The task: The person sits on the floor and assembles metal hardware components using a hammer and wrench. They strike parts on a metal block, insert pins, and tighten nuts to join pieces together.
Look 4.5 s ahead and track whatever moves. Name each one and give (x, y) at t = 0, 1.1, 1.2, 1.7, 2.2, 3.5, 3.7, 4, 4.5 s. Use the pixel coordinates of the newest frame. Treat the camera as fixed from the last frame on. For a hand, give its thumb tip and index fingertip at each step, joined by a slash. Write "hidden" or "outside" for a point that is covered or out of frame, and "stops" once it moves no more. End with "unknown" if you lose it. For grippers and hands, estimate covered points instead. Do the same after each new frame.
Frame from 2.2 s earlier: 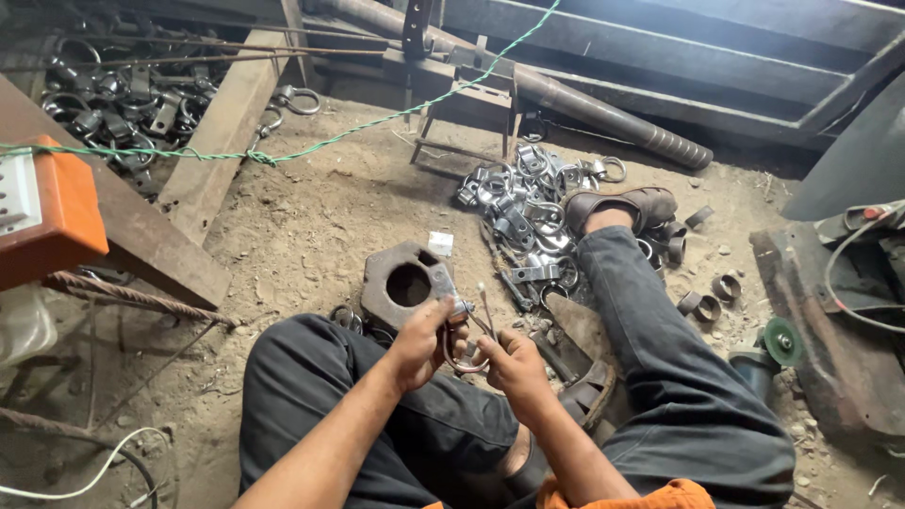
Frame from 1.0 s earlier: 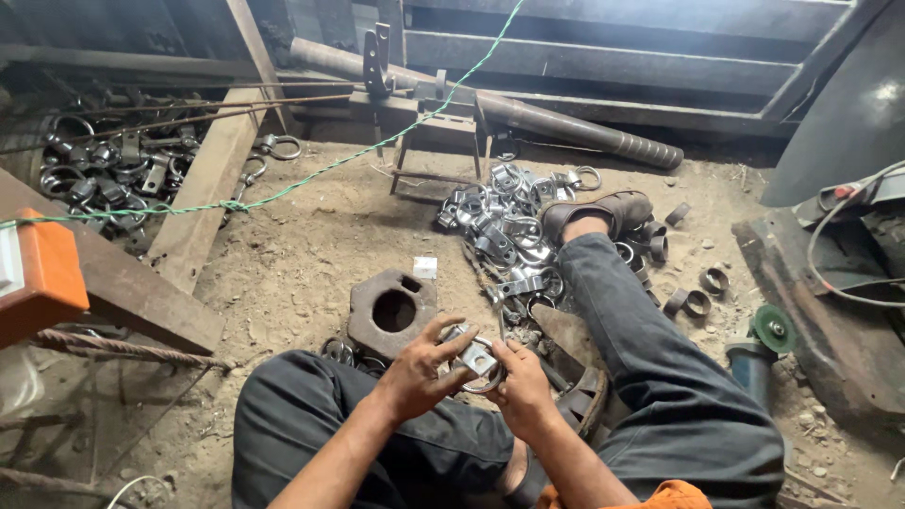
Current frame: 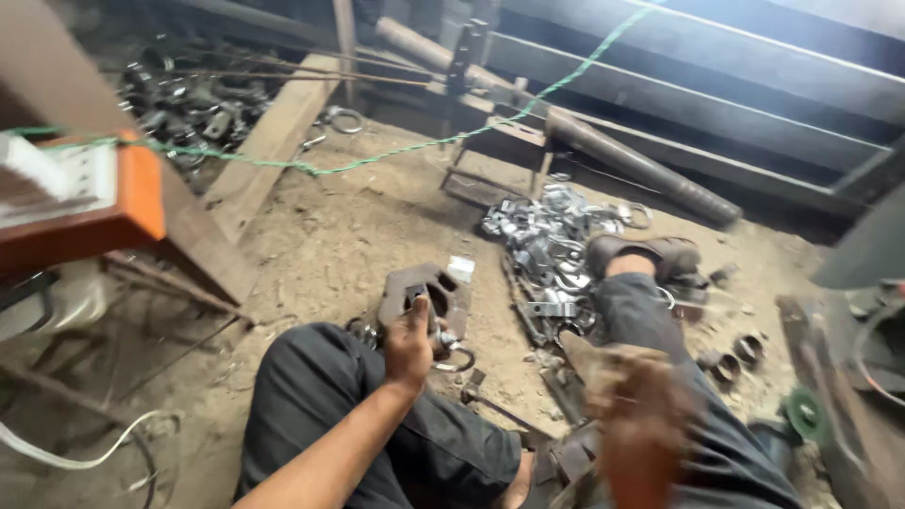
steel ring with bolted bracket: (441, 339) (474, 342) (486, 353) (510, 357) (498, 347) (517, 350) (522, 356) (518, 357) (512, 361)
steel wrench: hidden (615, 356) (611, 360) (566, 345) (573, 344) stops
left hand: (419, 297)/(439, 324) (440, 288)/(468, 315) (453, 291)/(477, 319) (518, 351)/(523, 331) (481, 308)/(496, 317) (490, 318)/(521, 324) (506, 343)/(521, 317) (502, 363)/(510, 303) (500, 372)/(517, 315)
right hand: (521, 357)/(512, 357) (575, 372)/(552, 376) (573, 361)/(548, 363) (552, 363)/(532, 367) (553, 365)/(537, 370) (562, 366)/(544, 363) (561, 366)/(542, 357) (563, 365)/(539, 357) (552, 368)/(531, 364)

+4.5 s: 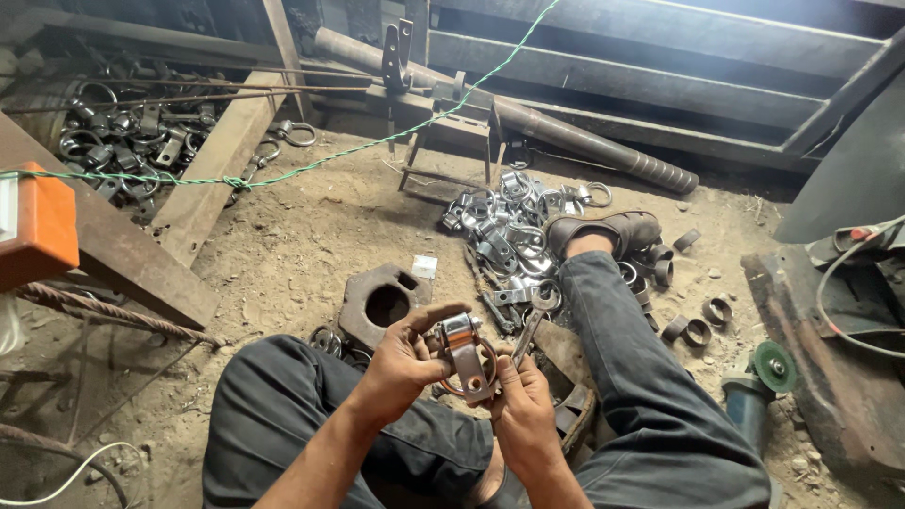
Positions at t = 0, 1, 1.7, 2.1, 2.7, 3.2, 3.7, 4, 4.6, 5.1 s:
steel ring with bolted bracket: (465, 355) (431, 342) (425, 340) (423, 334) (433, 352) (449, 349) (455, 364) (436, 363) (398, 327) (411, 336)
steel wrench: (527, 334) (470, 368) (452, 371) (447, 374) (463, 370) (503, 360) (505, 357) (487, 351) hidden hidden
left hand: (450, 367)/(464, 309) (417, 305)/(432, 329) (408, 312)/(413, 346) (400, 307)/(405, 342) (421, 320)/(421, 344) (457, 349)/(462, 322) (460, 352)/(454, 331) (426, 317)/(440, 340) (379, 297)/(404, 305) (389, 304)/(418, 315)
right hand: (508, 357)/(487, 355) (471, 379)/(472, 356) (455, 388)/(454, 376) (447, 392)/(437, 393) (475, 379)/(469, 385) (483, 372)/(480, 373) (482, 375)/(484, 375) (468, 373)/(470, 370) (482, 358)/(467, 357) (489, 365)/(469, 370)

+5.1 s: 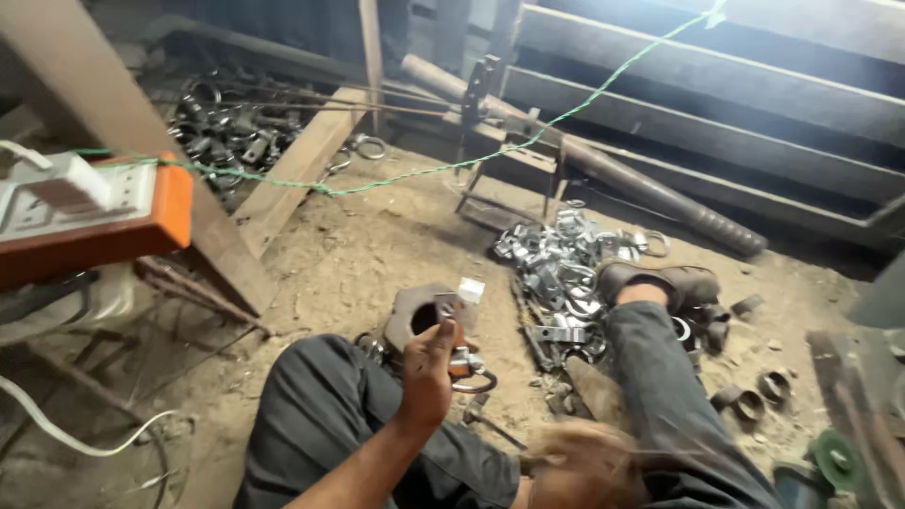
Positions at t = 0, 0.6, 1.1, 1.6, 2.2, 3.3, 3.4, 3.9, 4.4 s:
steel ring with bolted bracket: (461, 356) (494, 378) (506, 378) (522, 392) (537, 393) (483, 381) (481, 376) (462, 342) (472, 372)
steel wrench: hidden (556, 375) (563, 373) (569, 377) (587, 379) (534, 378) (531, 372) (501, 388) (499, 388)
left hand: (446, 322)/(469, 337) (505, 368)/(507, 354) (479, 331)/(490, 356) (496, 385)/(538, 378) (519, 429)/(542, 413) (470, 333)/(492, 365) (470, 332)/(483, 355) (478, 340)/(479, 349) (475, 339)/(488, 358)
right hand: (529, 398)/(508, 400) (535, 401)/(511, 395) (540, 399)/(522, 394) (548, 401)/(533, 401) (565, 402)/(546, 390) (518, 404)/(508, 394) (521, 399)/(512, 389) (508, 407)/(509, 392) (509, 402)/(515, 398)

